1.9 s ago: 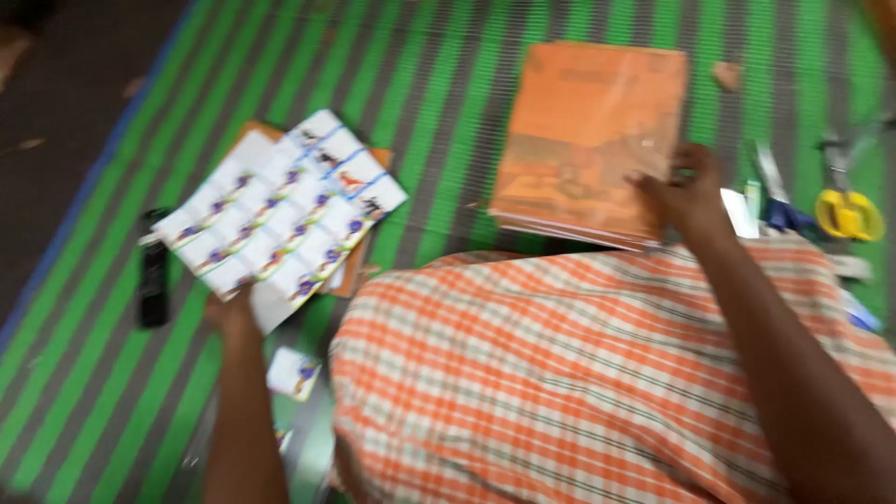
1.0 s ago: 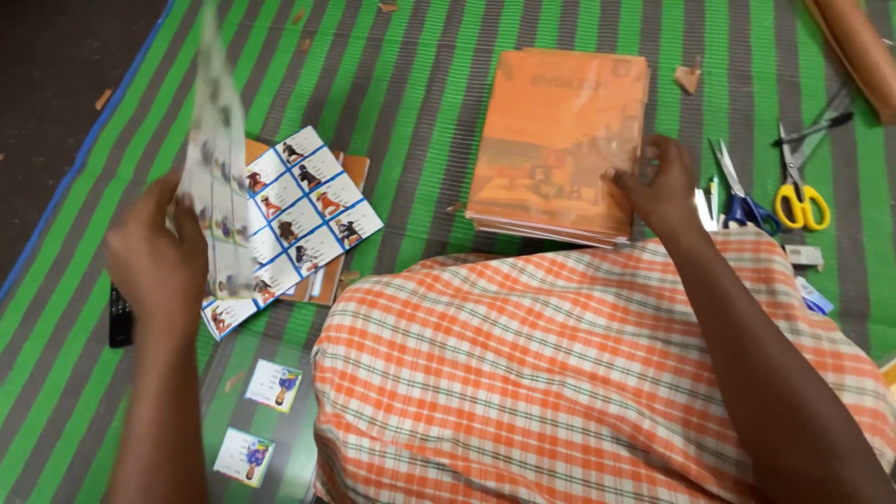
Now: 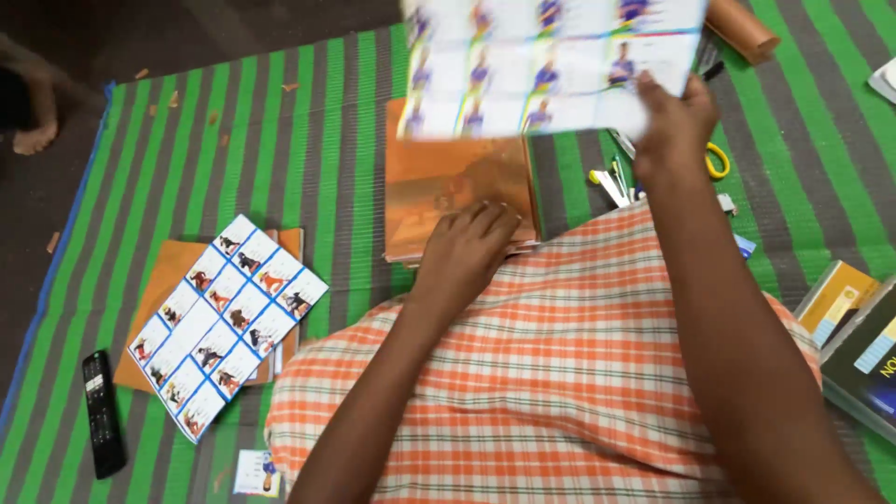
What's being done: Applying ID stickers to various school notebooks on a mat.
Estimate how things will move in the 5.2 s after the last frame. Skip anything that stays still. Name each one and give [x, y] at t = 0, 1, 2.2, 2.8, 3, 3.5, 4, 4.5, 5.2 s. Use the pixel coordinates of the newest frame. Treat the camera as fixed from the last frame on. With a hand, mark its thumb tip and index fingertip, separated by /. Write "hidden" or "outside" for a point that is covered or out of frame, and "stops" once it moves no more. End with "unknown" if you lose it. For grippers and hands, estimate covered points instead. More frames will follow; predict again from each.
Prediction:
cricket player sticker sheet: [549, 49] [564, 42] [576, 47] [576, 48] [576, 50] [575, 51] [574, 49] [574, 48] [573, 65]
orange-covered English notebook: [458, 178] [459, 176] [465, 177] [466, 174] [466, 175] [463, 171] [457, 167] [452, 161] [450, 160]
left hand: [504, 245]/[511, 218] [486, 213]/[496, 183] [538, 246]/[541, 210] [522, 214]/[530, 200] [526, 213]/[531, 201] [518, 214]/[527, 194] [503, 206]/[496, 192] [498, 205]/[504, 193] [506, 199]/[500, 191]
right hand: [638, 75]/[649, 60] [653, 76]/[660, 64] [656, 76]/[664, 67] [660, 75]/[668, 64] [657, 74]/[664, 65] [655, 77]/[661, 67] [656, 75]/[661, 68] [656, 75]/[664, 67] [645, 92]/[655, 84]

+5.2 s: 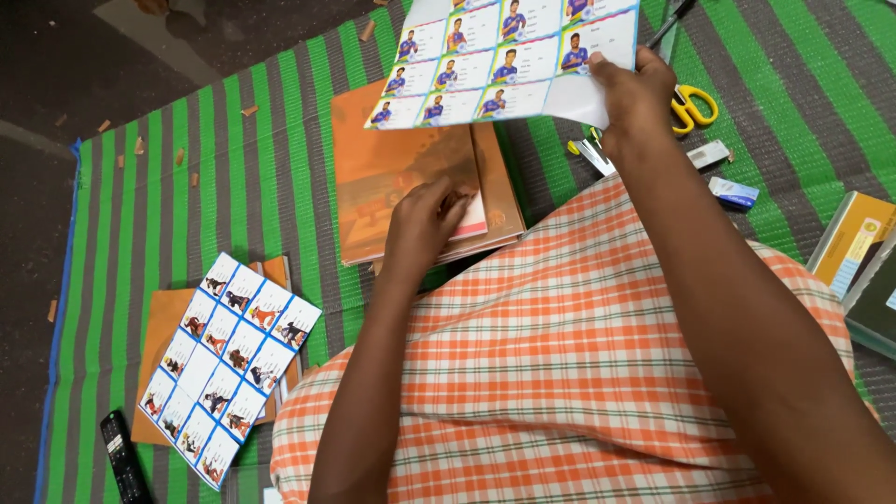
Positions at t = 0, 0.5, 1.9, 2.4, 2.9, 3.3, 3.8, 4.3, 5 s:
cricket player sticker sheet: [511, 45] [556, 90] [549, 94] stops
orange-covered English notebook: [407, 168] [403, 160] [377, 160] [375, 161] [382, 160] stops
left hand: [467, 200]/[460, 192] [453, 194]/[443, 174] [422, 169]/[430, 161] [421, 165]/[426, 159] [412, 189]/[417, 181] [401, 177]/[405, 176] [405, 180]/[410, 180] [400, 175]/[405, 175] [400, 174]/[403, 174]
right hand: [592, 58]/[601, 46] [603, 121]/[645, 97] [438, 165]/[431, 148] [427, 187]/[433, 153] [439, 153]/[433, 147] [435, 186]/[436, 182] [421, 198]/[417, 196] [410, 208]/[412, 205] [414, 198]/[413, 197]

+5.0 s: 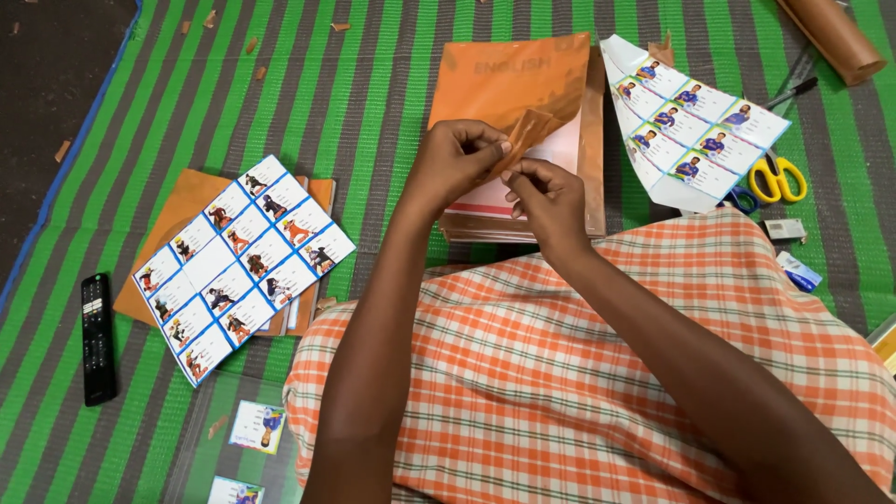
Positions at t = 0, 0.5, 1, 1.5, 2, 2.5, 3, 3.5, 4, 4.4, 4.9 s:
cricket player sticker sheet: [685, 126] [685, 126] [685, 126] [685, 126] [685, 126] [685, 126] [701, 99] [497, 105] [509, 168] [530, 195] [529, 204]
orange-covered English notebook: [508, 126] [507, 123] [514, 116] [516, 121] [515, 135] [507, 152] [518, 145] [499, 83] stops
left hand: [506, 146]/[506, 147] [503, 136]/[500, 143] [511, 157]/[503, 145] [430, 190]/[438, 173] [473, 212]/[434, 158] [477, 224]/[436, 175] [540, 208]/[526, 158] [461, 147]/[462, 139] [438, 189]/[431, 174] [446, 173]/[442, 165] [449, 165]/[442, 159]
right hand: [506, 174]/[503, 173] [523, 158]/[526, 160] [542, 124]/[550, 115] [563, 149]/[565, 138] [581, 215]/[573, 204] [604, 209]/[604, 200] [670, 144]/[676, 147] [574, 165]/[542, 149] [648, 193]/[587, 196] [526, 245]/[510, 192] [536, 250]/[507, 214]

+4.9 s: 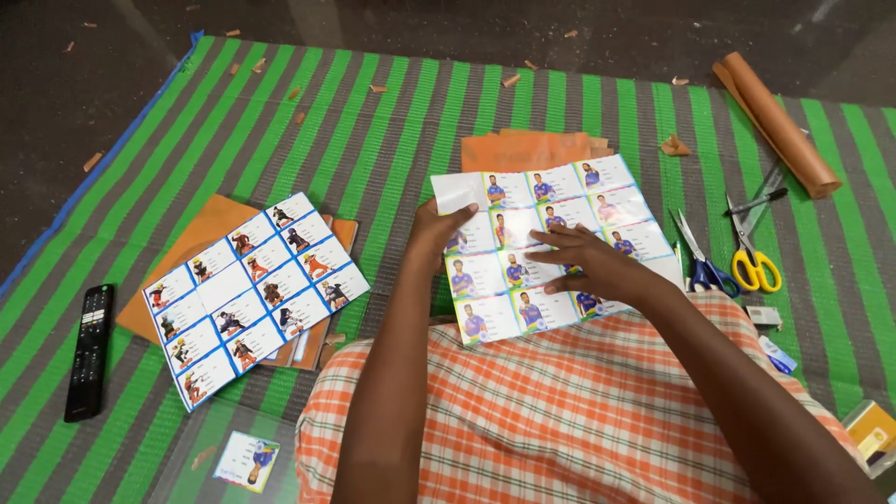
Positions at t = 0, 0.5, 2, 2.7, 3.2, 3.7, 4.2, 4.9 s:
left hand: [475, 207]/[467, 201] [475, 215]/[466, 207] [492, 232]/[484, 219] [486, 230]/[477, 215] [485, 229]/[474, 215] [485, 230]/[477, 216] [484, 228]/[478, 215] [470, 199]/[467, 208]
right hand: [548, 293]/[525, 257] [549, 293]/[528, 259] [537, 267]/[538, 239] [533, 267]/[535, 244] [533, 266]/[534, 243] [541, 261]/[535, 244] [557, 255]/[538, 241] [585, 223]/[577, 206]

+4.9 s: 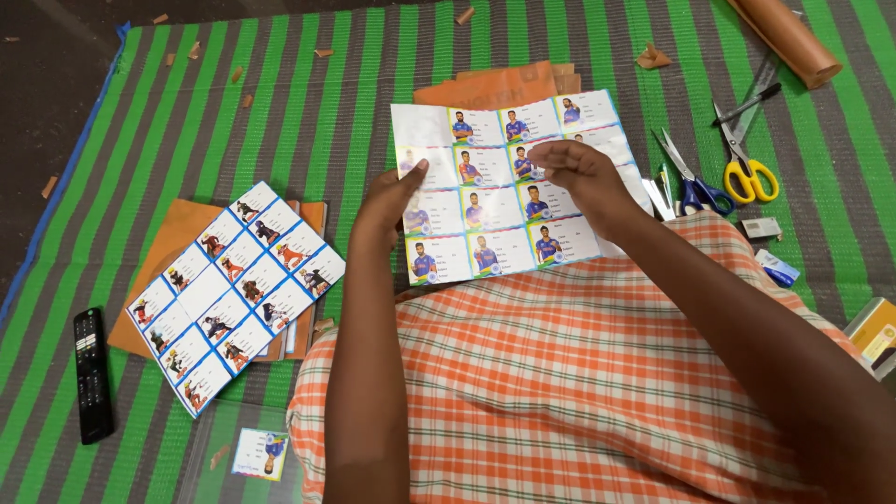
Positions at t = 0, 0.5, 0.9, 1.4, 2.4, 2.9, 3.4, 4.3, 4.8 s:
cricket player sticker sheet: [518, 188] [521, 175] [505, 168] [511, 168] [493, 144] [494, 135] [489, 154] [492, 160] [496, 181]
left hand: [426, 165]/[427, 174] [426, 206]/[413, 198] [408, 207]/[389, 193] [423, 181]/[411, 174] [491, 192]/[462, 178] [497, 193]/[479, 180] [489, 187]/[468, 177] [504, 190]/[500, 190] [456, 179]/[453, 131]
right hand: [550, 168]/[538, 152] [576, 148]/[569, 132] [659, 93]/[663, 75] [525, 218]/[534, 166] [511, 198]/[511, 172] [507, 196]/[510, 175] [508, 196]/[504, 181] [526, 185]/[522, 184] [511, 206]/[512, 202]

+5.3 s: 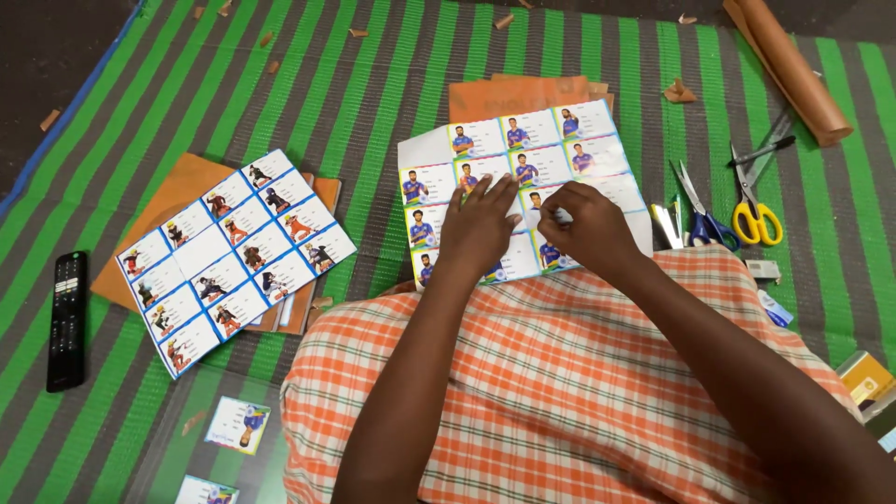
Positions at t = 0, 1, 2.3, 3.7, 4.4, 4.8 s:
cricket player sticker sheet: [522, 193] [523, 198] [521, 164] [546, 163] [545, 164] [526, 169]
left hand: [518, 218]/[515, 180] [520, 225]/[517, 184] [557, 196]/[539, 170] [559, 192]/[564, 181] [552, 191]/[554, 193] [549, 191]/[539, 193]
right hand: [543, 220]/[550, 214] [577, 201]/[577, 175] [582, 180]/[558, 168] [591, 178]/[569, 159] [592, 180]/[570, 160] [589, 181]/[578, 162]

